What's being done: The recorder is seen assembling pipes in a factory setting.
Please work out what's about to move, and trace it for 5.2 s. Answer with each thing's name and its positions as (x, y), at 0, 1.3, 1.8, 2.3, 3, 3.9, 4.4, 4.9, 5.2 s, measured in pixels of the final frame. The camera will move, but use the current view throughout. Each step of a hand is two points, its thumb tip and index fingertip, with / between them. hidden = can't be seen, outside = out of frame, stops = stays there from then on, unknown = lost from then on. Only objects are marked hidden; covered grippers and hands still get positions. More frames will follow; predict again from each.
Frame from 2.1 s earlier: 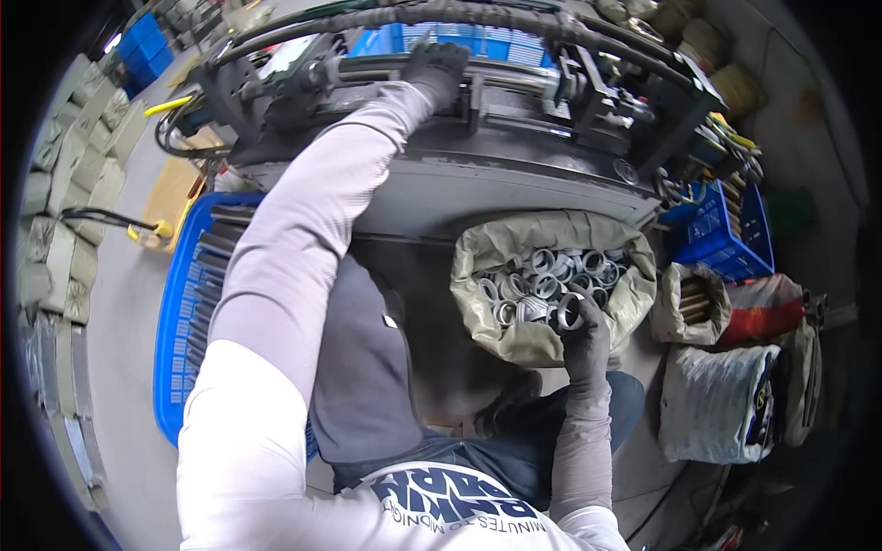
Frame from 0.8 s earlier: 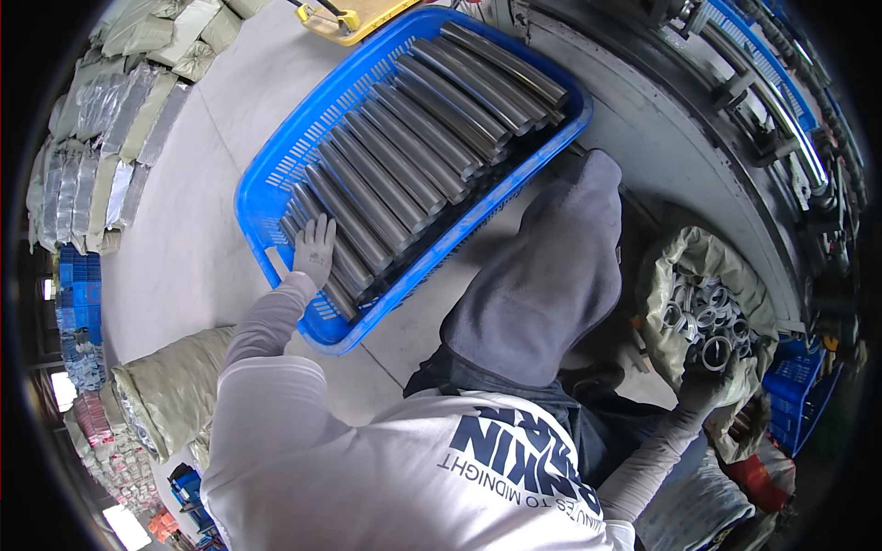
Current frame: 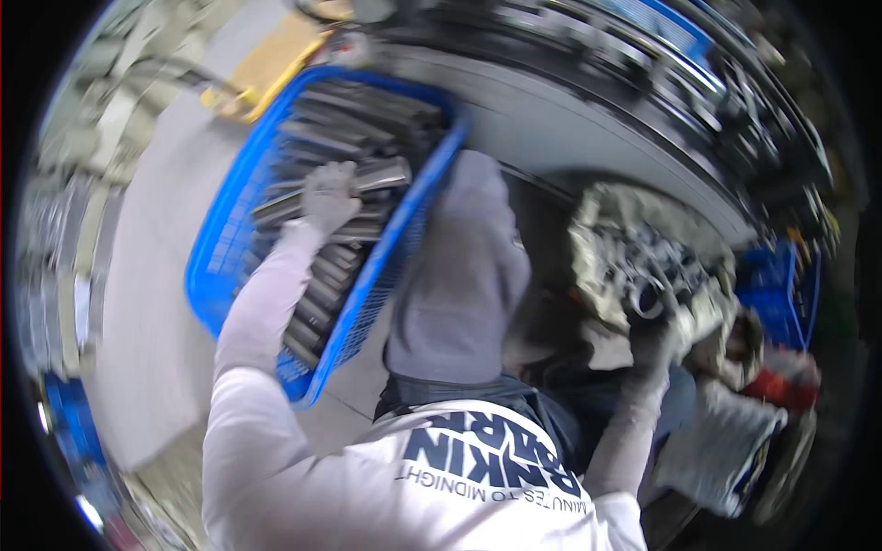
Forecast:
steel pipe: (332, 191) (540, 261) (593, 131) (561, 255) (568, 262) (544, 248) (547, 250) (610, 175) (647, 27)
gray plastic ring: (649, 298) (596, 280) (620, 248) (401, 239) (398, 233) (388, 233) (390, 232) (440, 120) outside
gray plastic ring: hidden hidden hidden (659, 250) (655, 285) (653, 267) (655, 268) (723, 233) (738, 101)
gray plastic ring: hidden hidden hidden hidden hidden (645, 261) (664, 268) (637, 280) (628, 276)
left hand: (348, 199)/(352, 169) (535, 285)/(564, 254) (540, 160)/(551, 107) (519, 271)/(541, 227) (523, 278)/(549, 237) (514, 265)/(529, 230) (508, 269)/(530, 224) (562, 181)/(595, 143) (633, 34)/(644, 23)
right hand: (659, 291)/(650, 267) (606, 265)/(601, 255) (629, 235)/(636, 227) (647, 246)/(649, 235) (630, 267)/(629, 249) (638, 274)/(645, 254) (673, 276)/(670, 252) (633, 280)/(639, 280) (620, 276)/(633, 265)

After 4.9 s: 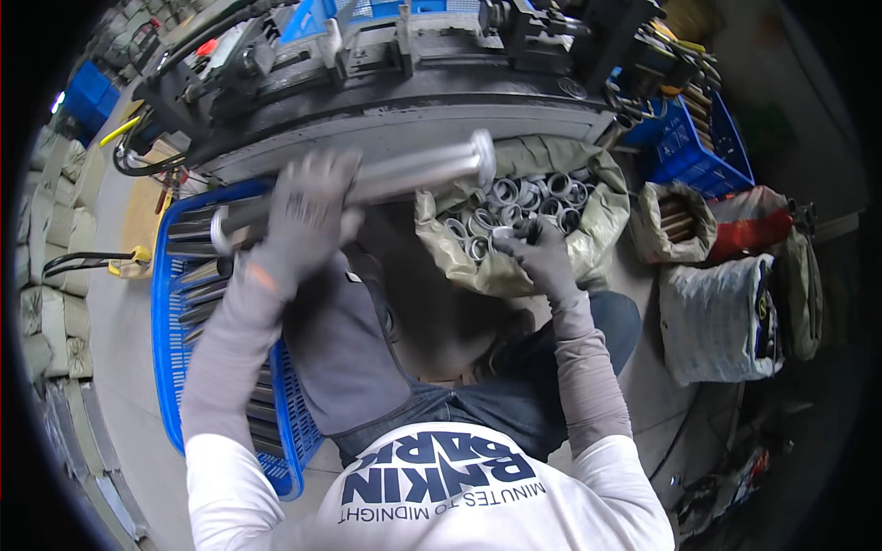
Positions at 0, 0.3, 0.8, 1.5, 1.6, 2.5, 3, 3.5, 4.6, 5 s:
steel pipe: (351, 186) (362, 12) (362, 27) (326, 44) stops
steel pipe: hidden hidden hidden (238, 363) (241, 355) (340, 301) (349, 282) (256, 162) (364, 284) (366, 286)
gray plastic ring: (222, 230) (247, 50) (261, 58) hidden hidden hidden hidden hidden hidden hidden
gray plastic ring: (482, 158) (482, 7) (470, 18) (432, 21) (432, 21) hidden hidden hidden hidden hidden
gray plastic ring: (506, 238) (498, 239) (503, 238) (520, 240) (522, 244) (452, 267) (464, 261) (330, 258) (249, 323) (250, 320)
left hand: (352, 206)/(356, 155) (368, 24)/(373, 6) (369, 58)/(378, 31) (246, 359)/(239, 343) (264, 361)/(253, 344) (388, 311)/(380, 278) (410, 322)/(407, 285) (294, 222)/(283, 192) (374, 304)/(371, 255) (373, 307)/(375, 259)
right hand: (499, 242)/(510, 237) (487, 244)/(501, 225) (505, 231)/(493, 215) (516, 235)/(507, 215) (512, 243)/(505, 221) (444, 262)/(432, 242) (455, 251)/(452, 235) (524, 215)/(538, 201) (474, 251)/(459, 227) (479, 231)/(457, 226)

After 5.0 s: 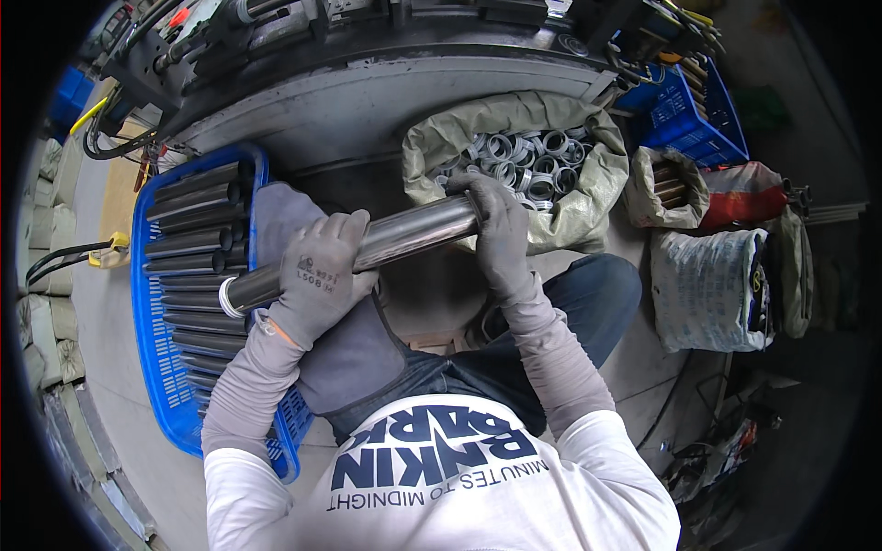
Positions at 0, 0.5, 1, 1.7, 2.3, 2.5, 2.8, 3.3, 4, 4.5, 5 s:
steel pipe: (356, 251) (339, 241) (329, 241) (339, 215) outside outside outside stops
steel pipe: hidden hidden hidden hidden hidden hidden hidden (225, 355) (334, 268) (342, 270) (341, 237)
gray plastic ring: (230, 298) (222, 306) (222, 308) (216, 280) (225, 8) (236, 16) hidden hidden hidden hidden hidden
gray plastic ring: (475, 211) (455, 190) (446, 186) (469, 165) outside outside outside outside hidden hidden hidden
gray plastic ring: hidden hidden (504, 144) (506, 200) (495, 202) (497, 209) (502, 211) (507, 189) (461, 218) (458, 232) (473, 225)
left hand: (363, 273)/(364, 221) (342, 267)/(335, 218) (341, 269)/(332, 218) (337, 237)/(334, 185) outside outside (300, 66)/(302, 30) (234, 348)/(228, 328) (356, 282)/(355, 225) (382, 283)/(380, 230) (399, 306)/(392, 268)
right hand: (479, 188)/(454, 182) (492, 156)/(501, 143) (502, 158)/(504, 150) (507, 203)/(517, 190) (492, 219)/(502, 194) (488, 222)/(499, 195) (496, 245)/(497, 213) (508, 190)/(498, 170) (448, 213)/(442, 191) (454, 210)/(441, 198) (455, 211)/(454, 200)

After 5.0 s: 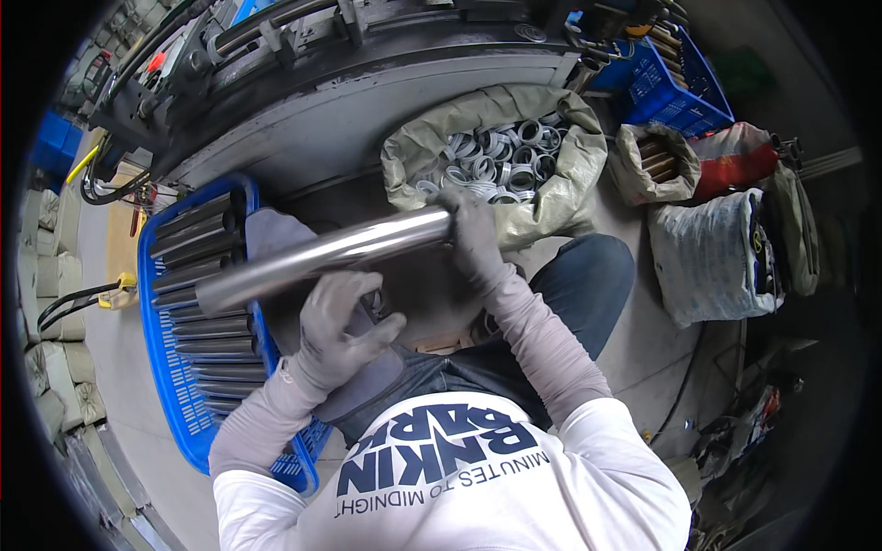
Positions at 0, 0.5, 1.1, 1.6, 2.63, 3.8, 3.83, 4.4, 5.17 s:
steel pipe: (328, 251) (249, 145) (325, 243) (328, 246) (328, 253) (314, 250) (314, 250) (324, 217) (304, 0)
gray plastic ring: (453, 223) (357, 263) (234, 321) (235, 320) (234, 318) (229, 332) (229, 332) (223, 308) (205, 60)
gray plastic ring: hidden (466, 170) (480, 181) (459, 181) (458, 204) (422, 188) (423, 186) (427, 156) outside
left hand: (386, 308)/(375, 272) (281, 208)/(261, 167) (349, 271)/(336, 231) (351, 273)/(340, 234) (354, 278)/(346, 235) (337, 279)/(321, 235) (338, 279)/(321, 236) (320, 259)/(308, 208) (303, 13)/outside
right hand: (434, 211)/(432, 202) (456, 178)/(463, 165) (499, 170)/(472, 160) (474, 168)/(468, 159) (461, 190)/(437, 180) (511, 202)/(515, 190) (511, 202)/(514, 190) (502, 184)/(520, 128) (500, 184)/(499, 148)

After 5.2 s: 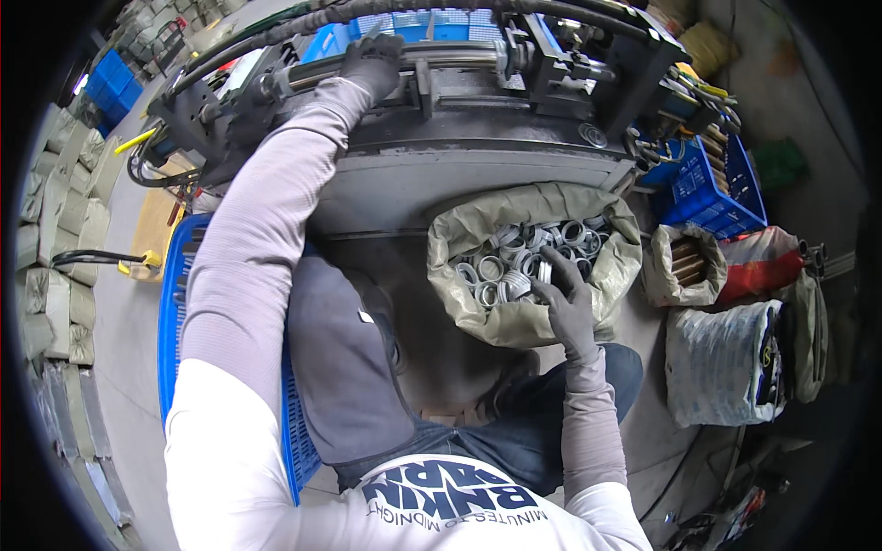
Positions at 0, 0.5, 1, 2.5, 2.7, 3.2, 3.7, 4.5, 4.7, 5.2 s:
steel pipe: (395, 58) (346, 93) stops
steel pipe: hidden hidden (232, 360) (376, 275) (308, 250) (367, 329) stops
gray plastic ring: (543, 273) (577, 280) (513, 289) (514, 299) (465, 291) (258, 371) (259, 365) stops
gray plastic ring: hidden hidden hidden hidden hidden (498, 264) (521, 275) (480, 308) (481, 309) (476, 297)
left hand: (390, 64)/(401, 43) (235, 300)/(230, 277) (247, 371)/(239, 352) (392, 351)/(391, 317) (287, 277)/(287, 240) (382, 346)/(379, 309) (385, 345)/(386, 305) (389, 349)/(392, 310) (390, 349)/(392, 311) (373, 347)/(376, 304)
right hand: (541, 287)/(548, 251) (588, 267)/(568, 253) (515, 274)/(498, 258) (492, 289)/(493, 273) (479, 274)/(487, 250) (488, 289)/(490, 269) (512, 280)/(516, 246) (478, 298)/(464, 279) (479, 295)/(463, 283) (481, 274)/(472, 263)

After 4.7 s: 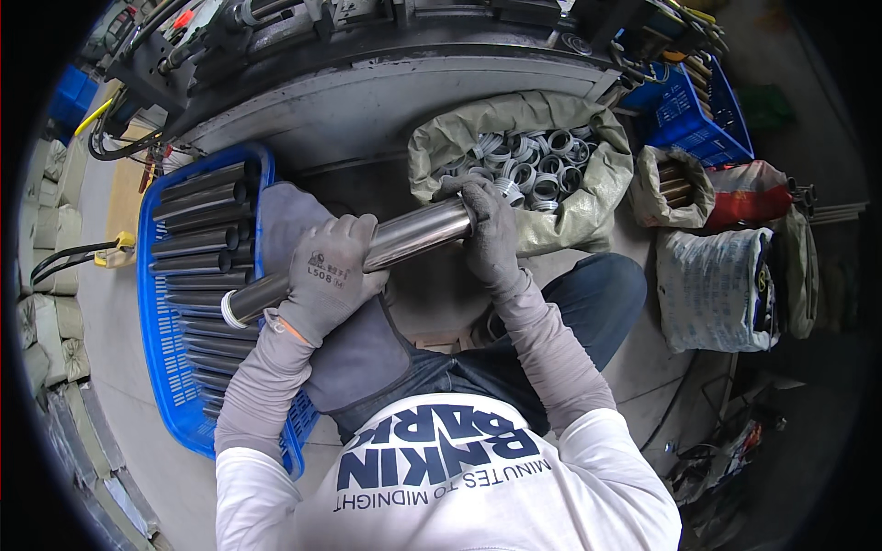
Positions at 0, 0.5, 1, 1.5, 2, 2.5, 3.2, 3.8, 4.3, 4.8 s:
steel pipe: (350, 255) (349, 251) (330, 241) (336, 240) (330, 44) outside outside stops
steel pipe: hidden hidden hidden hidden hidden hidden hidden (210, 271) (333, 269) (343, 223)
gray plastic ring: (233, 310) (231, 310) (229, 316) (231, 312) (188, 108) (241, 19) hidden hidden hidden hidden
gray plastic ring: (469, 215) (461, 205) (445, 180) (448, 179) (488, 34) outside outside hidden hidden hidden
gray plastic ring: hidden hidden hidden (525, 163) (504, 205) (501, 192) (523, 185) (487, 200) (451, 232) (478, 212)
left hand: (374, 271)/(372, 228) (355, 272)/(353, 222) (346, 262)/(335, 218) (345, 264)/(337, 217) (329, 73)/(334, 30) outside (212, 295)/(209, 276) (241, 275)/(220, 246) (395, 269)/(386, 239) (424, 288)/(414, 244)
right hand: (466, 196)/(447, 187) (465, 177)/(453, 168) (517, 183)/(521, 165) (529, 175)/(535, 145) (492, 208)/(508, 195) (480, 213)/(482, 190) (516, 185)/(506, 165) (500, 171)/(462, 167) (437, 220)/(426, 208) (463, 204)/(458, 185)

